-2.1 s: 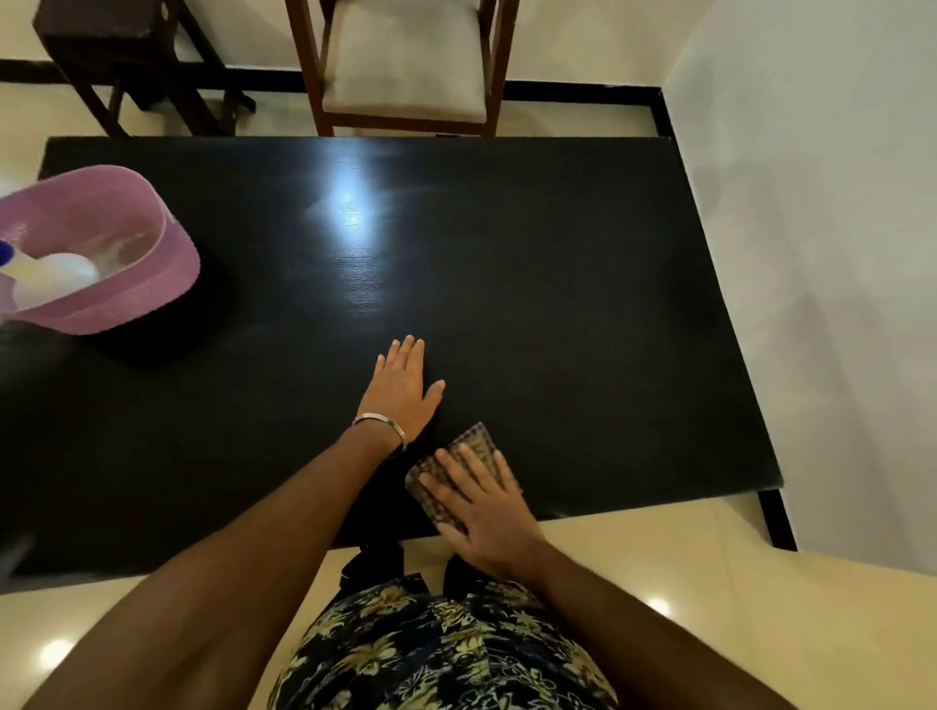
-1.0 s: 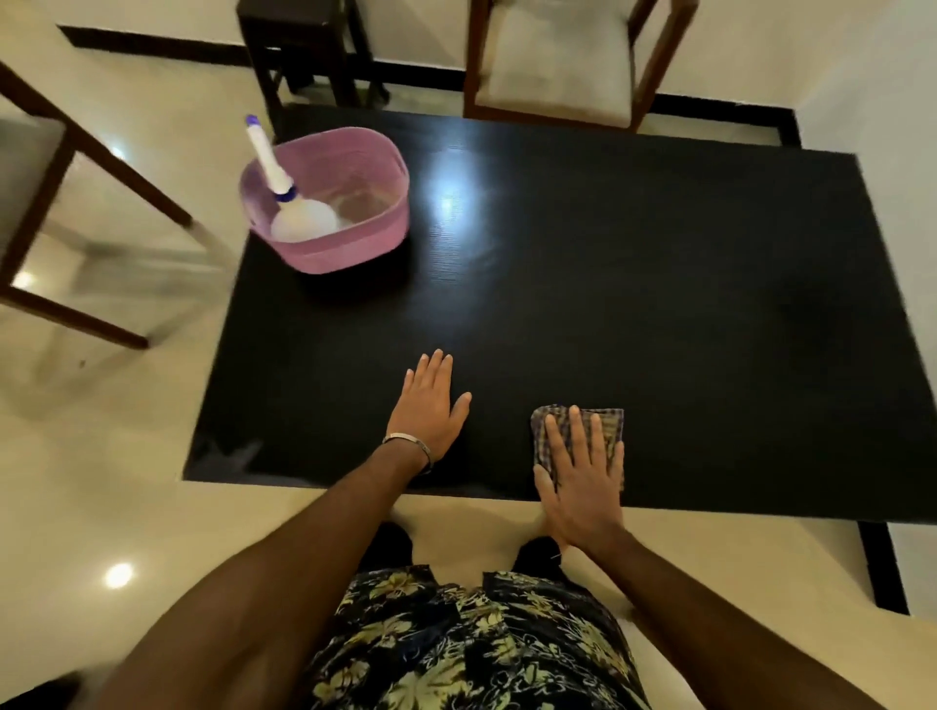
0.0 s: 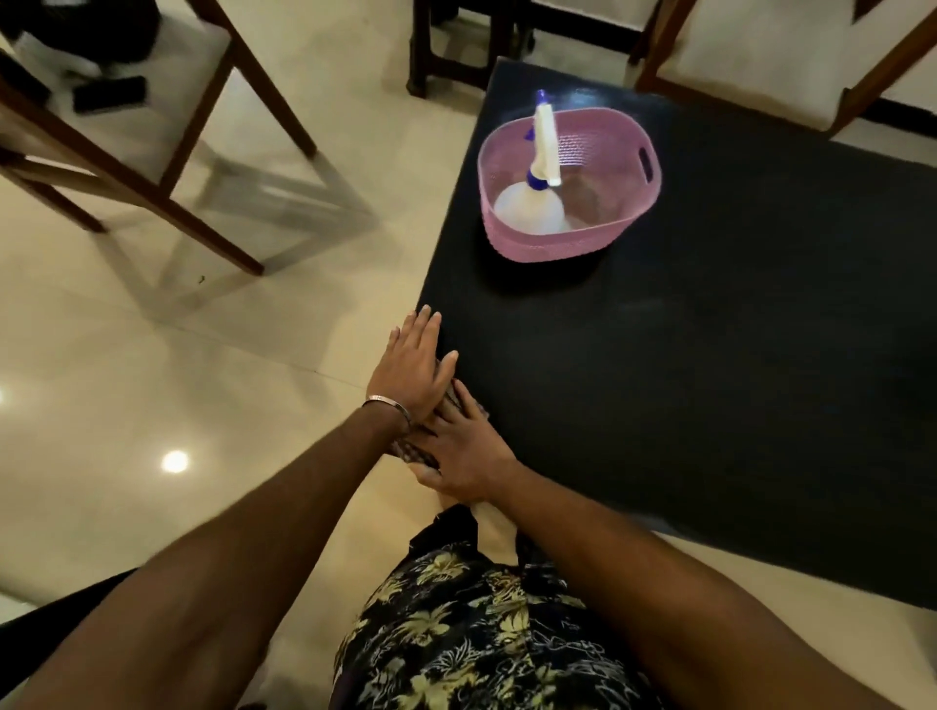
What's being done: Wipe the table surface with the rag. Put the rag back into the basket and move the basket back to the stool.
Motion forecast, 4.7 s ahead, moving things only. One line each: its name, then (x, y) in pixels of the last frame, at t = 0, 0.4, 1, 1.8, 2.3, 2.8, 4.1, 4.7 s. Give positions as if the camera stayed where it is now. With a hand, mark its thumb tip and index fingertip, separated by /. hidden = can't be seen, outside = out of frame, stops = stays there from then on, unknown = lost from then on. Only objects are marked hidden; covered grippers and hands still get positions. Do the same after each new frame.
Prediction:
checkered rag: (439, 426) (682, 418) (731, 261) (761, 337) (642, 350) (635, 357) (693, 171) (623, 174)
left hand: (450, 348)/(435, 310) (574, 335)/(559, 294) (629, 313)/(605, 278) (609, 300)/(597, 288) (619, 319)/(606, 301) (608, 343)/(599, 324) (655, 178)/(673, 170) (600, 144)/(592, 157)
right hand: (416, 461)/(400, 418) (657, 457)/(660, 401) (688, 274)/(702, 236) (706, 346)/(741, 310) (665, 352)/(691, 316) (654, 360)/(670, 351) (742, 168)/(719, 169) (628, 148)/(605, 152)

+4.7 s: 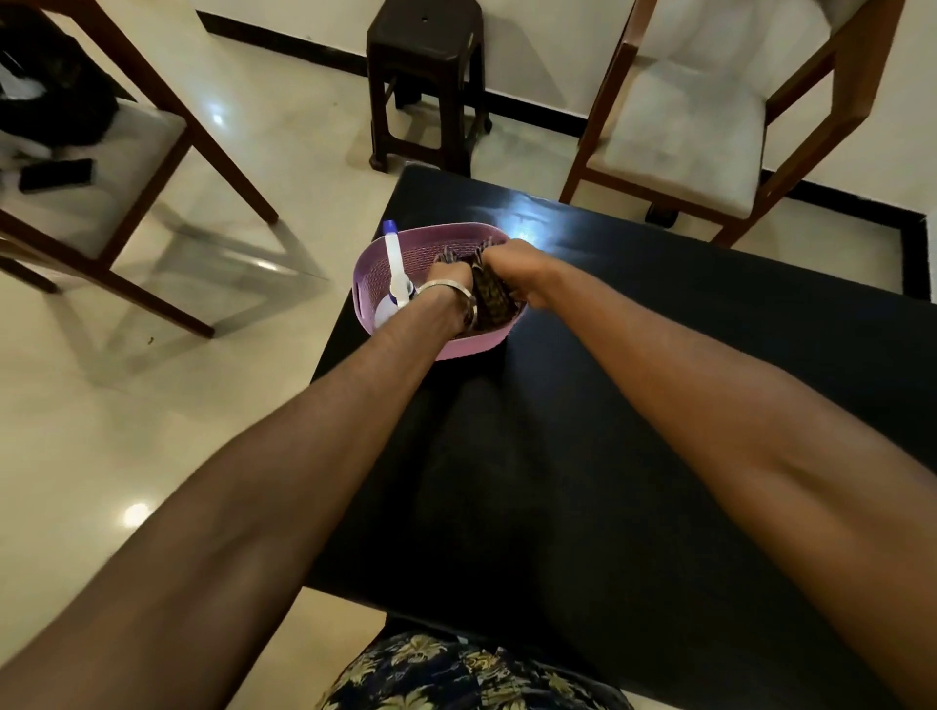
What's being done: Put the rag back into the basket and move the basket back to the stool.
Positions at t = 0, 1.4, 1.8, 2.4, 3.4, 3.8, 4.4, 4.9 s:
checkered rag: (488, 290) (462, 300) (462, 300) (452, 297) (222, 217) (238, 107) outside outside
pink plastic basket: (433, 285) (433, 285) (440, 294) (430, 291) (219, 209) (231, 105) outside outside
left hand: (456, 265)/(460, 272) (359, 379)/(371, 358) (352, 296)/(360, 309) (360, 311)/(359, 311) (136, 204)/(142, 212) (155, 102)/(159, 103) outside outside
right hand: (492, 266)/(473, 268) (533, 340)/(538, 350) (522, 294)/(524, 296) (489, 298)/(485, 304) (268, 224)/(255, 225) (275, 107)/(276, 119) outside outside

